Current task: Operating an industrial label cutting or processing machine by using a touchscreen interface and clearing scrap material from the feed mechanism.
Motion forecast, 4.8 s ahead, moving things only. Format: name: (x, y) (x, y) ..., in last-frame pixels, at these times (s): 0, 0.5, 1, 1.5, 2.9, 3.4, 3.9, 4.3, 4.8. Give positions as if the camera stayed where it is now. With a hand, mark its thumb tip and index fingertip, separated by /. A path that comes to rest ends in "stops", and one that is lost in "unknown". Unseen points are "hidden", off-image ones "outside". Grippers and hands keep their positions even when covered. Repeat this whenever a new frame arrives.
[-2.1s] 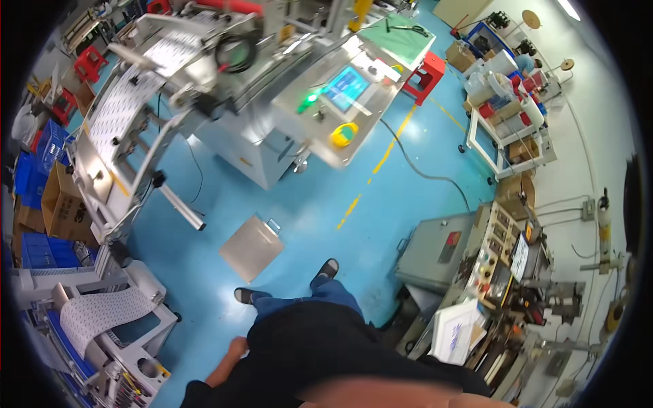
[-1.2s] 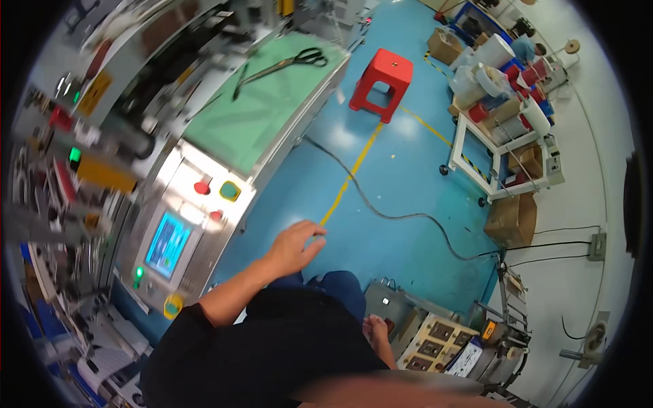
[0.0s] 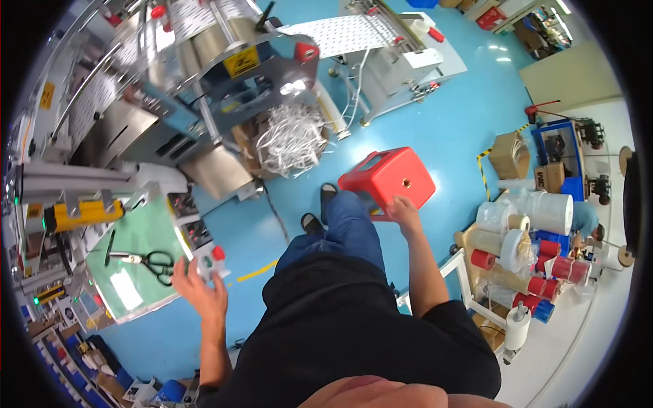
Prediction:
white scrap trim strip: (358, 82) (358, 82) (358, 72) (358, 63) (322, 82) (317, 82) (324, 94) (320, 103) (319, 103)
left hand: (210, 274)/(193, 259) (208, 274)/(186, 266) (206, 269)/(180, 264) (209, 256)/(176, 257) (192, 270)/(163, 270) (190, 259)/(165, 259) (301, 122)/(297, 124) (290, 140)/(296, 146) (283, 167)/(272, 164)
right hand: (395, 198)/(392, 197) (347, 72)/(347, 69) (344, 62)/(340, 65) (340, 66)/(334, 71) (301, 108)/(296, 113) (286, 132)/(283, 128) (298, 146)/(295, 133) (317, 142)/(307, 143) (311, 150)/(306, 151)

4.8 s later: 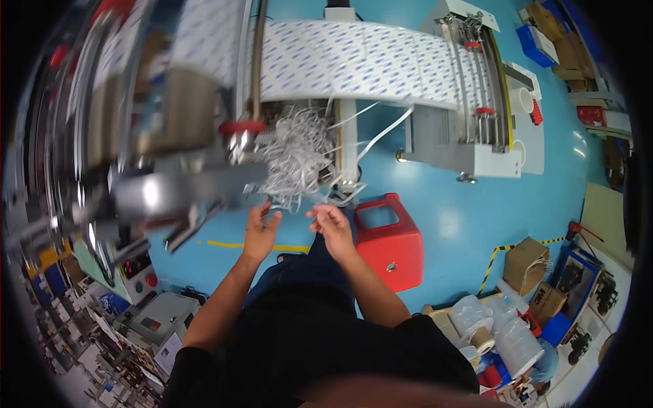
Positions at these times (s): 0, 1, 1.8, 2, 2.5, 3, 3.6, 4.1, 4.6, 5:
left hand: (277, 215)/(267, 201) (88, 271)/(88, 270) (69, 236)/(66, 237) stops
right hand: (321, 214)/(314, 209) (104, 298)/(99, 294) (98, 264)/(102, 260) stops

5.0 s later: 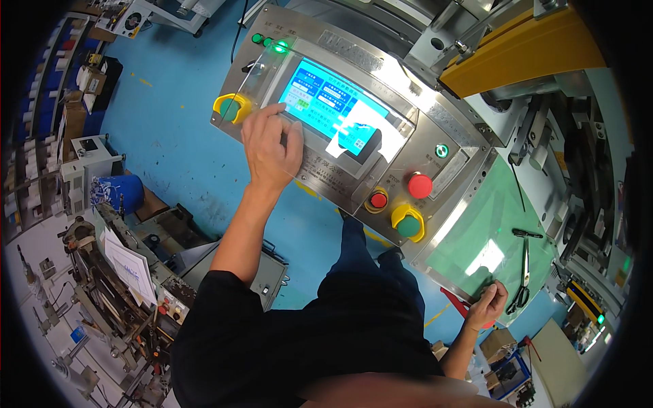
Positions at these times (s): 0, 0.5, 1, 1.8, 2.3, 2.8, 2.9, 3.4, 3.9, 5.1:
left hand: (295, 126)/(288, 129) (308, 107)/(299, 110) (303, 132)/(296, 136) (304, 107)/(296, 109) (306, 105)/(300, 107) (309, 141)/(302, 145) (320, 149)/(312, 152) (350, 163)/(341, 165) (343, 163)/(336, 166) (294, 130)/(288, 132)

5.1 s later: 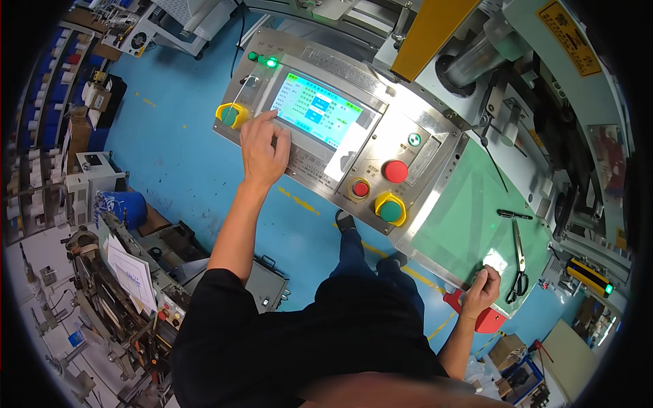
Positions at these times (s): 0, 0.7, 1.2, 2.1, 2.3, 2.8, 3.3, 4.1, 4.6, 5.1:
left hand: (284, 131)/(279, 133) (281, 148)/(277, 155) (424, 305)/(420, 302) (516, 370)/(516, 369) (521, 361)/(519, 360) (524, 299)/(527, 292) (557, 305)/(561, 296) (560, 291)/(561, 284) stops

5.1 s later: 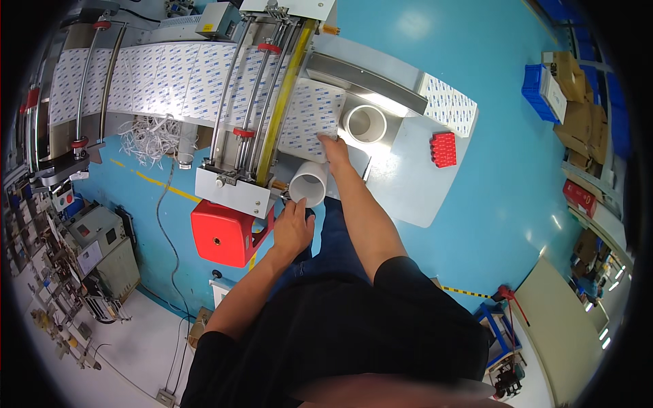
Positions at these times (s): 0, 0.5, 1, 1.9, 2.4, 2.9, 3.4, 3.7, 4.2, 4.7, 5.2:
stack of white label sheets with blue print: (311, 119) (312, 119) (313, 118) (295, 193) (140, 304) (154, 311) (266, 248) (382, 268) (420, 219) (410, 225) (405, 222)
left hand: (312, 218)/(304, 200) (312, 218)/(304, 200) (311, 217)/(303, 199) (251, 230)/(276, 193) (169, 260)/(168, 267) (178, 274)/(178, 276) (221, 272)/(227, 231) (355, 243)/(355, 216) (394, 209)/(396, 190) (399, 205)/(401, 197) (396, 196)/(400, 193)
right hand: (320, 135)/(322, 133) (315, 134)/(316, 131) (311, 136)/(321, 131) (298, 252)/(308, 223) (341, 171)/(338, 157) (308, 138)/(305, 126) (351, 200)/(338, 176) (417, 251)/(413, 215) (430, 214)/(446, 198) (423, 217)/(435, 200) (418, 216)/(425, 198)

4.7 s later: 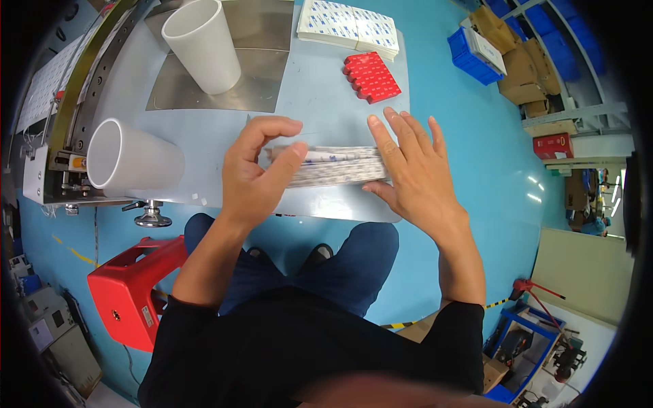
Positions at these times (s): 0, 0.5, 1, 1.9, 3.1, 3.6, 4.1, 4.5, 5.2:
stack of white label sheets with blue print: (332, 166) (325, 164) (326, 166) (349, 170) (338, 157) (340, 159) (357, 162) (349, 160) (398, 125)
left hand: (301, 154)/(298, 131) (288, 137)/(299, 132) (303, 150)/(308, 138) (318, 188)/(272, 122) (320, 173)/(299, 128) (319, 135)/(314, 131) (327, 145)/(319, 148) (324, 174)/(320, 141) (359, 188)/(343, 114)
right hand: (380, 188)/(380, 119) (366, 187)/(355, 115) (361, 193)/(350, 114) (398, 194)/(425, 118) (377, 201)/(393, 99) (372, 196)/(391, 101) (386, 196)/(392, 106) (382, 185)/(393, 148) (378, 174)/(394, 124)

